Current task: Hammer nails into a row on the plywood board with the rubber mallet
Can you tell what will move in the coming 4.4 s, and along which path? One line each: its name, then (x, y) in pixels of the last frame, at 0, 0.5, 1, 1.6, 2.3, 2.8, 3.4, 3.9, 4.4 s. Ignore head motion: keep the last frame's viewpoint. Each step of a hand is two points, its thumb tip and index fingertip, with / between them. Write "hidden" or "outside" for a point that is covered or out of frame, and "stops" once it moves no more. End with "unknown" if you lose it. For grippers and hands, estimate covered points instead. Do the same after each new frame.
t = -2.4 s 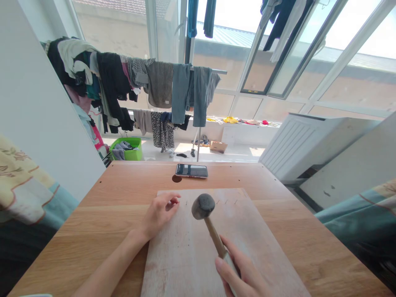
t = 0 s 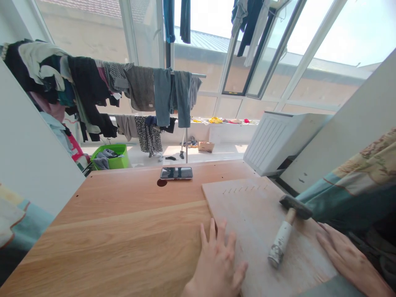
plywood board: (266, 235) (254, 238) (204, 241) (201, 240) stops
left hand: (247, 265)/(237, 234) (230, 252)/(225, 233) (149, 264)/(150, 247) (169, 203)/(169, 200) (179, 202)/(179, 200) (183, 198)/(183, 196) (188, 198)/(191, 196) (196, 199)/(198, 200) (196, 205)/(198, 200)
right hand: (325, 243)/(315, 242) (324, 246)/(323, 233) (277, 244)/(272, 236) (214, 197)/(214, 194) (210, 196)/(209, 192) (205, 196)/(205, 191) (200, 197)/(201, 195) (198, 197)/(199, 195) (195, 201)/(193, 202)

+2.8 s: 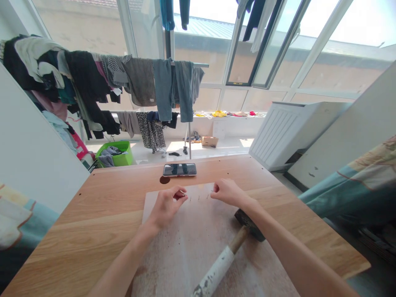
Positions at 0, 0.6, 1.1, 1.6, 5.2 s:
left hand: (186, 196)/(186, 194) (192, 196)/(194, 194) (200, 196)/(203, 198) (200, 203)/(202, 199) (188, 226)/(196, 217)
right hand: (210, 193)/(210, 188) (205, 195)/(205, 193) (202, 194)/(203, 192) (200, 200)/(197, 200) unknown

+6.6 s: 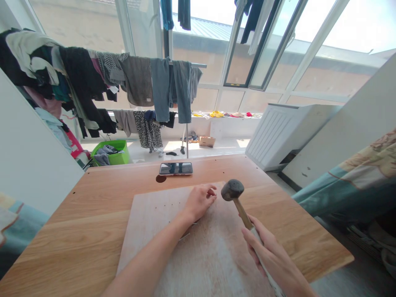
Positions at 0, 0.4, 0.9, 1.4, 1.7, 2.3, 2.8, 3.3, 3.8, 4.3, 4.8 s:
rubber mallet: (241, 212) (235, 208) (243, 216) (244, 219) (245, 220) (245, 220) (245, 220) (238, 216) (222, 207) (233, 220) (236, 231)
small steel nail: hidden hidden hidden hidden (217, 216) (210, 196) (207, 196) stops
left hand: (215, 197)/(219, 191) (214, 197)/(220, 189) (212, 204)/(212, 199) (203, 223)/(208, 228) (208, 219)/(212, 220) (206, 203)/(213, 202) (206, 197)/(209, 197) (205, 197)/(208, 195) (202, 199)/(210, 191) (199, 210)/(202, 204) (191, 223)/(198, 226)
right hand: (241, 226)/(238, 218) (234, 221)/(231, 211) (244, 231)/(241, 223) (239, 225)/(236, 219) (238, 226)/(236, 221) (238, 226)/(237, 222) (241, 227)/(239, 226) (233, 221)/(231, 217) (217, 212)/(213, 208) (229, 227)/(225, 218) (232, 241)/(228, 231)

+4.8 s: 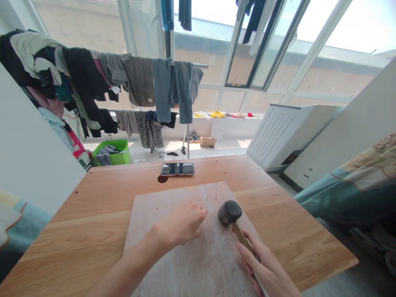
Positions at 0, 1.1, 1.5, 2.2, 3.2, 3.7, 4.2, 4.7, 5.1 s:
rubber mallet: (239, 233) (239, 234) (228, 219) (213, 210) (231, 238) (231, 237) (211, 212) (206, 207) (202, 210)
small steel nail: (203, 219) (200, 196) (198, 197) stops
left hand: (193, 224)/(200, 227) (198, 200)/(205, 193) (197, 199)/(201, 192) (195, 199)/(200, 195) (187, 199)/(189, 199) (187, 202)/(190, 203) (190, 200)/(191, 195) (190, 200)/(192, 193) (186, 201)/(191, 196)
right hand: (235, 243)/(230, 232) (235, 242)/(230, 232) (223, 225)/(219, 220) (209, 216)/(206, 214) (231, 251)/(230, 235) (230, 249)/(229, 236) (208, 218)/(204, 214) (202, 213)/(199, 205) (198, 216)/(194, 210)

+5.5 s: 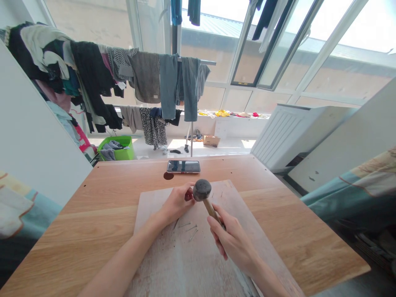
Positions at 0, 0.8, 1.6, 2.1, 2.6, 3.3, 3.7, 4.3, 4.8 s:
rubber mallet: (210, 210) (230, 233) (229, 233) (203, 206) (200, 211) (224, 235) (225, 235) (224, 235) (200, 208)
small steel nail: hidden hidden hidden hidden hidden (197, 225) (178, 199) stops
left hand: (195, 200)/(199, 192) (180, 205)/(187, 205) (185, 200)/(188, 197) (185, 200)/(189, 193) (184, 200)/(188, 195) (178, 230)/(192, 231) (176, 200)/(178, 201) (177, 202)/(179, 203) (178, 202)/(181, 197)
right hand: (207, 216)/(203, 209) (229, 243)/(225, 231) (226, 243)/(222, 234) (200, 214)/(195, 209) (197, 216)/(192, 211) (222, 245)/(218, 235) (222, 244)/(217, 236) (221, 244)/(216, 236) (196, 216)/(192, 211)

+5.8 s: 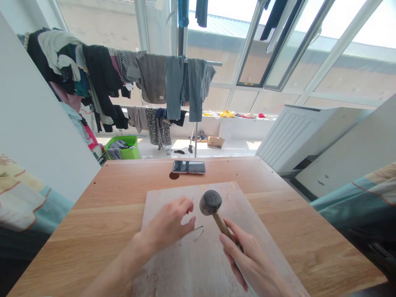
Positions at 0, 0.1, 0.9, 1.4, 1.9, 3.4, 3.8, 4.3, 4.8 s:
rubber mallet: (221, 224) (228, 231) (225, 234) (208, 216) (192, 212) hidden (217, 234) (191, 210) (182, 213)
small steel nail: hidden (201, 227) (178, 199) (179, 200) (175, 202) (177, 203) (177, 203) (177, 203) hidden
small steel nail: (199, 235) (199, 235) (199, 235) (199, 235) hidden (167, 199) (170, 202) stops
left hand: (190, 216)/(190, 215) (194, 229)/(198, 229) (176, 199)/(179, 198) (176, 201)/(180, 200) (174, 202)/(177, 201) (167, 199)/(170, 198) (168, 203)/(172, 204) (168, 203)/(171, 195) (166, 204)/(169, 202)
right hand: (217, 232)/(211, 224) (225, 241)/(220, 232) (222, 244)/(217, 235) (205, 222)/(200, 218) (188, 219)/(183, 217) unknown

